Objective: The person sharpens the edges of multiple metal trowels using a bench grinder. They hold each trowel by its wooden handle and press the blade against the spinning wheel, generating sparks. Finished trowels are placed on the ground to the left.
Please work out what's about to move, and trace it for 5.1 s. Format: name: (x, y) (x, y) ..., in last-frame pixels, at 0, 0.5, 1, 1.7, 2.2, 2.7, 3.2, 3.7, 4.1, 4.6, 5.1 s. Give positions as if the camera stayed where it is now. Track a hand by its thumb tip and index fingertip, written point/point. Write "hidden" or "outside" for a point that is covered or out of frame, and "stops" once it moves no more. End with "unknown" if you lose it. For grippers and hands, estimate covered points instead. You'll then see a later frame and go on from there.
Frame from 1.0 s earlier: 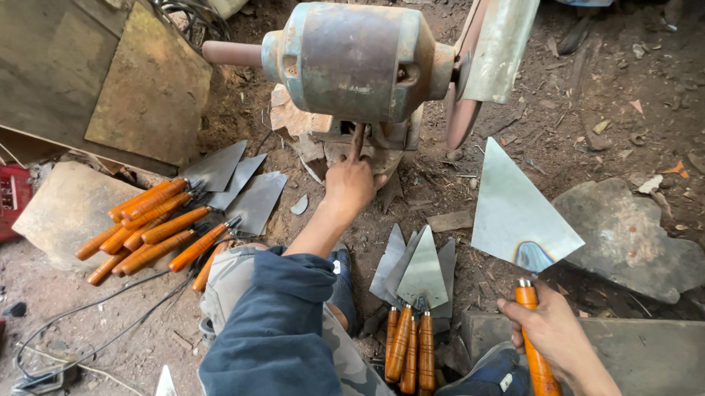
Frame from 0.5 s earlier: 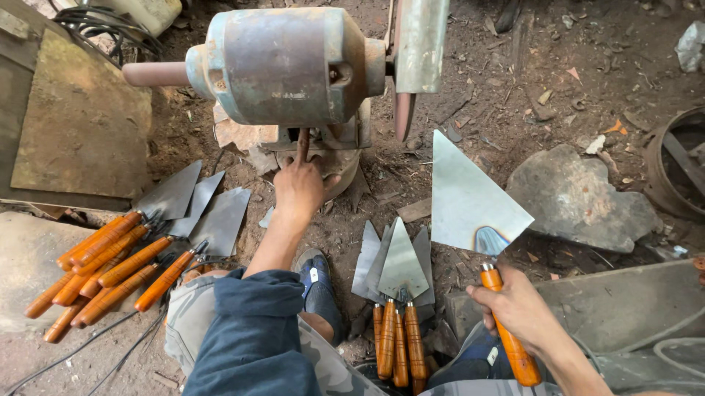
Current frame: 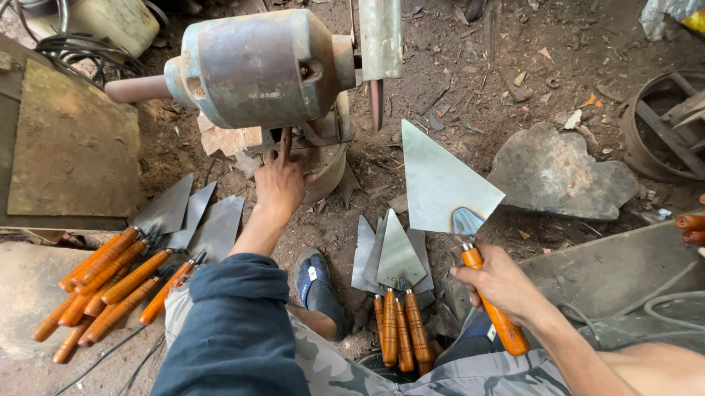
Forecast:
metal trowel with orange wooden handle: (460, 218) (469, 211) (443, 193) (438, 188) (434, 173) (430, 137) (425, 121) (425, 165) (468, 208) (505, 199) (497, 197)
left hand: (314, 178)/(303, 162) (440, 257)/(415, 228) (445, 204)/(454, 225) (437, 202)/(450, 225) (440, 181)/(451, 195) (432, 141)/(437, 143) (427, 122)/(433, 126) (426, 177)/(432, 184) (480, 223)/(479, 225) (520, 205)/(518, 208) (509, 202)/(509, 214)
right hand: (452, 272)/(462, 269) (454, 268)/(461, 265) (436, 246)/(439, 236) (435, 239)/(432, 239) (436, 224)/(435, 217) (431, 181)/(430, 164) (427, 163)/(427, 157) (430, 216)/(426, 202) (460, 274)/(456, 255) (496, 272)/(507, 280) (491, 267)/(498, 273)

